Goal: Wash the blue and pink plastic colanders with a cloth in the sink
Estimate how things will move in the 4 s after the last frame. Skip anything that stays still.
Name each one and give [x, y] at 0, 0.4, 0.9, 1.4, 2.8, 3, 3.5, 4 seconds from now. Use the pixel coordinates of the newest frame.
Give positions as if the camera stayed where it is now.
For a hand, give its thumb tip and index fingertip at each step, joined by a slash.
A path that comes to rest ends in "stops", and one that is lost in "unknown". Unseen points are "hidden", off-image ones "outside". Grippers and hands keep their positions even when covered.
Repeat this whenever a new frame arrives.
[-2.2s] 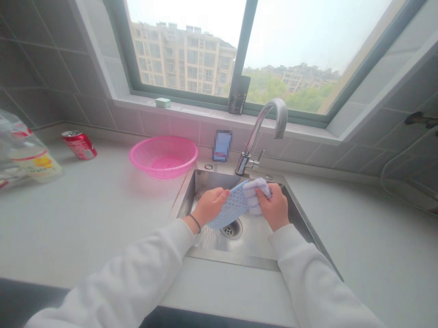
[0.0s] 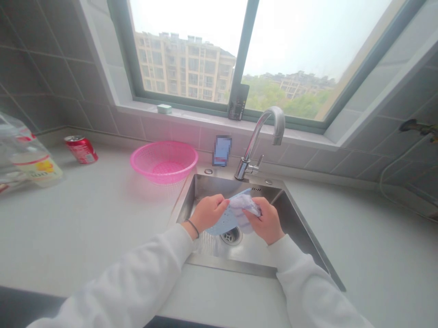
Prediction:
blue plastic colander: [227, 215] [230, 212] [232, 209] [233, 208] [230, 216] [234, 212] [235, 214] [238, 214]
white striped cloth: [244, 209] [251, 203] [253, 204] [255, 201] [249, 206] [258, 201] [261, 200] [263, 198]
left hand: [228, 200]/[221, 209] [228, 199]/[221, 209] [228, 197]/[220, 207] [227, 197]/[219, 208] [229, 199]/[223, 209] [229, 198]/[222, 209] [233, 202]/[223, 210] [235, 205]/[226, 211]
right hand: [247, 204]/[251, 201] [251, 202]/[255, 199] [253, 201]/[257, 199] [256, 197]/[260, 195] [251, 202]/[254, 200] [257, 197]/[261, 197] [261, 194]/[265, 194] [264, 192]/[268, 193]

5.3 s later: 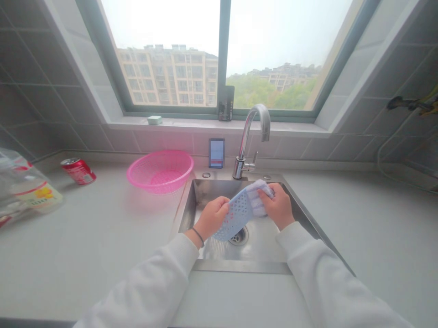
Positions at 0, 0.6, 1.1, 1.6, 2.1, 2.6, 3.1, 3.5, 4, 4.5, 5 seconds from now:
blue plastic colander: [235, 215] [233, 217] [234, 216] [234, 217] [234, 216] [236, 215] [237, 213] [233, 216] [234, 216] [229, 224] [231, 223]
white striped cloth: [259, 197] [254, 200] [256, 200] [256, 200] [257, 199] [259, 197] [264, 195] [257, 202] [258, 201] [250, 209] [253, 208]
left hand: [228, 205]/[231, 208] [229, 201]/[225, 211] [229, 202]/[224, 211] [231, 204]/[228, 211] [227, 204]/[227, 212] [230, 202]/[224, 213] [229, 201]/[222, 212] [229, 201]/[222, 212] [229, 202]/[221, 213] [230, 205]/[229, 214] [230, 204]/[223, 214]
right hand: [258, 191]/[263, 192] [253, 196]/[257, 195] [255, 196]/[258, 195] [256, 195]/[261, 195] [257, 194]/[261, 195] [260, 191]/[264, 192] [265, 187]/[269, 190] [259, 192]/[261, 194] [260, 190]/[263, 193] [253, 198]/[256, 198] [255, 197]/[258, 197]

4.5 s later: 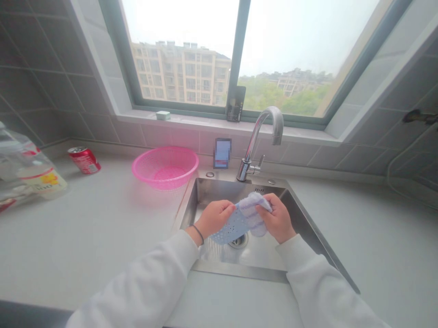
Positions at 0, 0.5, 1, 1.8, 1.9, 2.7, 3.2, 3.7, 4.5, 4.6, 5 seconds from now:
blue plastic colander: [231, 226] [234, 226] [231, 226] [240, 217] [243, 218] [243, 219] [242, 215] [239, 215] [246, 216] [244, 216] [236, 218]
white striped cloth: [254, 212] [257, 212] [250, 214] [268, 200] [272, 199] [271, 200] [272, 198] [266, 202] [278, 198] [272, 198] [257, 209]
left hand: [233, 207]/[232, 216] [234, 206]/[226, 215] [233, 206]/[225, 215] [233, 205]/[225, 215] [234, 206]/[226, 216] [232, 208]/[233, 215] [233, 204]/[225, 215] [230, 202]/[226, 215] [230, 204]/[227, 218] [231, 203]/[227, 217] [228, 200]/[227, 216]
right hand: [258, 202]/[260, 202] [261, 200]/[263, 202] [255, 203]/[256, 203] [271, 192]/[272, 195] [273, 191]/[276, 195] [272, 192]/[275, 196] [274, 191]/[277, 194] [270, 194]/[273, 196] [280, 189]/[284, 193] [273, 193]/[278, 195] [259, 202]/[261, 201]

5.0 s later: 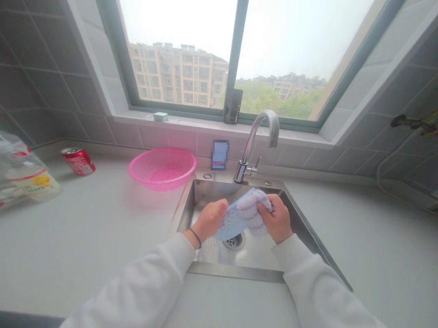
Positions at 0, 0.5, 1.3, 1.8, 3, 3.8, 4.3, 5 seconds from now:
white striped cloth: [254, 210] [269, 202] [268, 202] [266, 202] [233, 222] [264, 204] [271, 203] [256, 211]
left hand: [225, 201]/[224, 217] [228, 208]/[223, 221] [230, 208]/[219, 219] [231, 210]/[220, 219] [225, 202]/[223, 218] [222, 200]/[225, 216] [220, 198]/[222, 215] [226, 199]/[224, 215]
right hand: [256, 204]/[258, 203] [270, 193]/[273, 198] [269, 194]/[273, 200] [267, 194]/[272, 200] [230, 226]/[235, 219] [269, 191]/[266, 195] [275, 190]/[271, 191] [259, 196]/[257, 199]

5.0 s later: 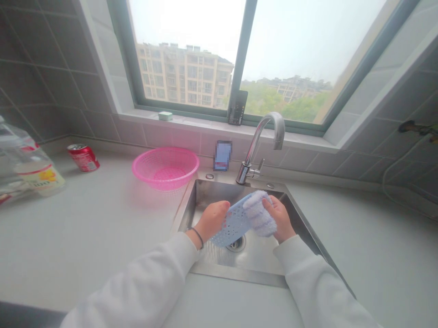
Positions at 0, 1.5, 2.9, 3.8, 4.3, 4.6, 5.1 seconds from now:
blue plastic colander: [233, 222] [240, 215] [243, 218] [231, 226] [242, 224] [240, 227] [237, 231]
white striped cloth: [259, 213] hidden [274, 206] [248, 220] [274, 206] [272, 206] [269, 206]
left hand: [229, 200]/[227, 217] [228, 200]/[224, 214] [228, 206]/[227, 220] [229, 203]/[229, 218] [237, 212]/[239, 216] [238, 213]/[240, 214] [236, 210]/[236, 216]

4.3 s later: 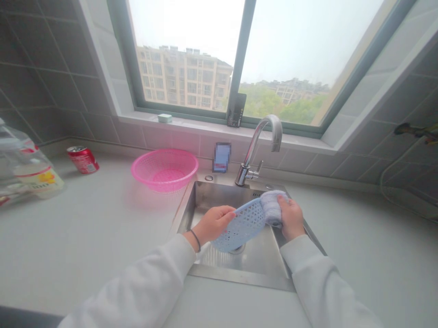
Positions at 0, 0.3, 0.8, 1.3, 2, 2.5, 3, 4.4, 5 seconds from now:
blue plastic colander: [241, 226] [238, 228] [235, 233] [227, 236] [235, 227] [232, 228] [236, 225] stops
white striped cloth: [272, 207] [271, 207] [267, 207] [245, 226] [262, 209] [258, 213] [265, 207] stops
left hand: [235, 213]/[238, 218] [236, 214]/[238, 215] [234, 211]/[234, 218] [233, 213]/[234, 218] [232, 212]/[232, 216] [231, 212]/[232, 217] [232, 213]/[231, 216] [230, 212]/[229, 208] [229, 215]/[229, 210]

